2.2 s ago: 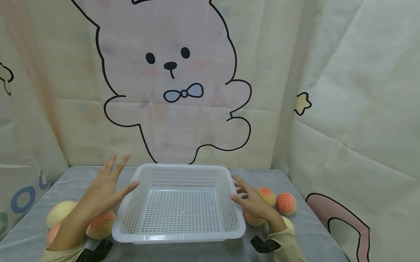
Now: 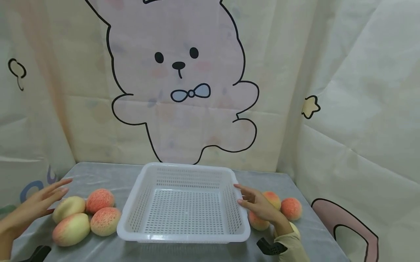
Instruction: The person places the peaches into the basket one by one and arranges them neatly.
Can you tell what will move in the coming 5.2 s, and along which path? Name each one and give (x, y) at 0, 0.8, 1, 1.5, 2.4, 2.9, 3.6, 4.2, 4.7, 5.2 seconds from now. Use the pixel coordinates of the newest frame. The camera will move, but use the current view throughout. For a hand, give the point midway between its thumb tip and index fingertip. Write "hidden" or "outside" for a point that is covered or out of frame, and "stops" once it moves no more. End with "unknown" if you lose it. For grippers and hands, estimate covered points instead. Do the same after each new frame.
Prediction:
pale yellow peach: (69, 209) (69, 209) (71, 207) (65, 194) (79, 178) (101, 174) (122, 172) (137, 170) (152, 169) (160, 172)
left hand: (69, 182) (77, 199) (76, 200) (67, 186) (79, 175) (102, 171) (124, 171) (139, 168) (156, 168) (165, 171)

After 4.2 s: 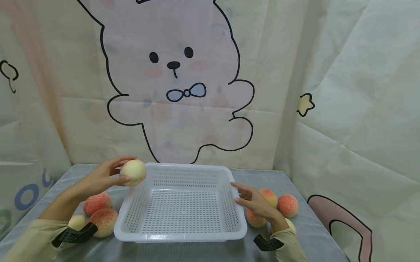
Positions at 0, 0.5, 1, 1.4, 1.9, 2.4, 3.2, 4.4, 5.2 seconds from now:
pale yellow peach: (133, 172) (148, 171) (156, 173) (159, 176) (161, 180) (161, 184) (163, 188) stops
left hand: (136, 169) (152, 169) (162, 171) (165, 174) (166, 180) (165, 185) (165, 184) (157, 165) (135, 168)

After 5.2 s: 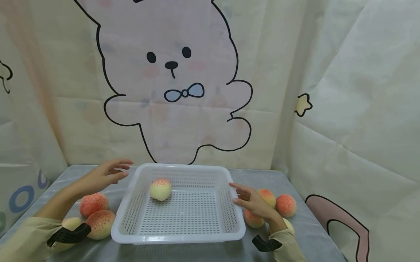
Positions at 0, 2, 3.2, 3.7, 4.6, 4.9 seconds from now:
yellow peach with pink blush: (68, 232) (68, 232) (65, 234) (59, 231) (69, 212) (76, 206)

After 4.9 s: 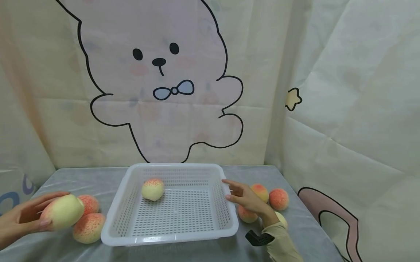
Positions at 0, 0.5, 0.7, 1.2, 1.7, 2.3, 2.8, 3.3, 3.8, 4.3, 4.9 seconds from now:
yellow peach with pink blush: (62, 212) (74, 203) (79, 201) (94, 194) (111, 185) (136, 178) (157, 178) (170, 178) (174, 182) (172, 188) (170, 190)
left hand: (63, 204) (72, 197) (78, 194) (94, 186) (111, 181) (139, 174) (162, 174) (176, 176) (180, 180) (179, 186) (175, 188)

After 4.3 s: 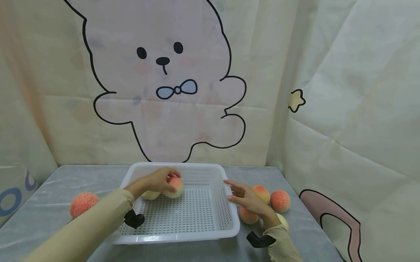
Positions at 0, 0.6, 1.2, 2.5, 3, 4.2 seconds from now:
left hand: (180, 185) (176, 187) (175, 184) (150, 165) (130, 166) (86, 185)

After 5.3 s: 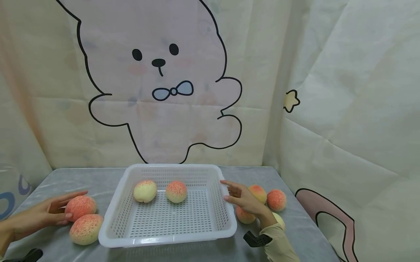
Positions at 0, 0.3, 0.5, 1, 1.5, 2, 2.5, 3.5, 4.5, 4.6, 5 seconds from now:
red speckled peach: (81, 207) (80, 207) (79, 205) (73, 191) (92, 175) (116, 171) (151, 173) (188, 179) (190, 189) stops

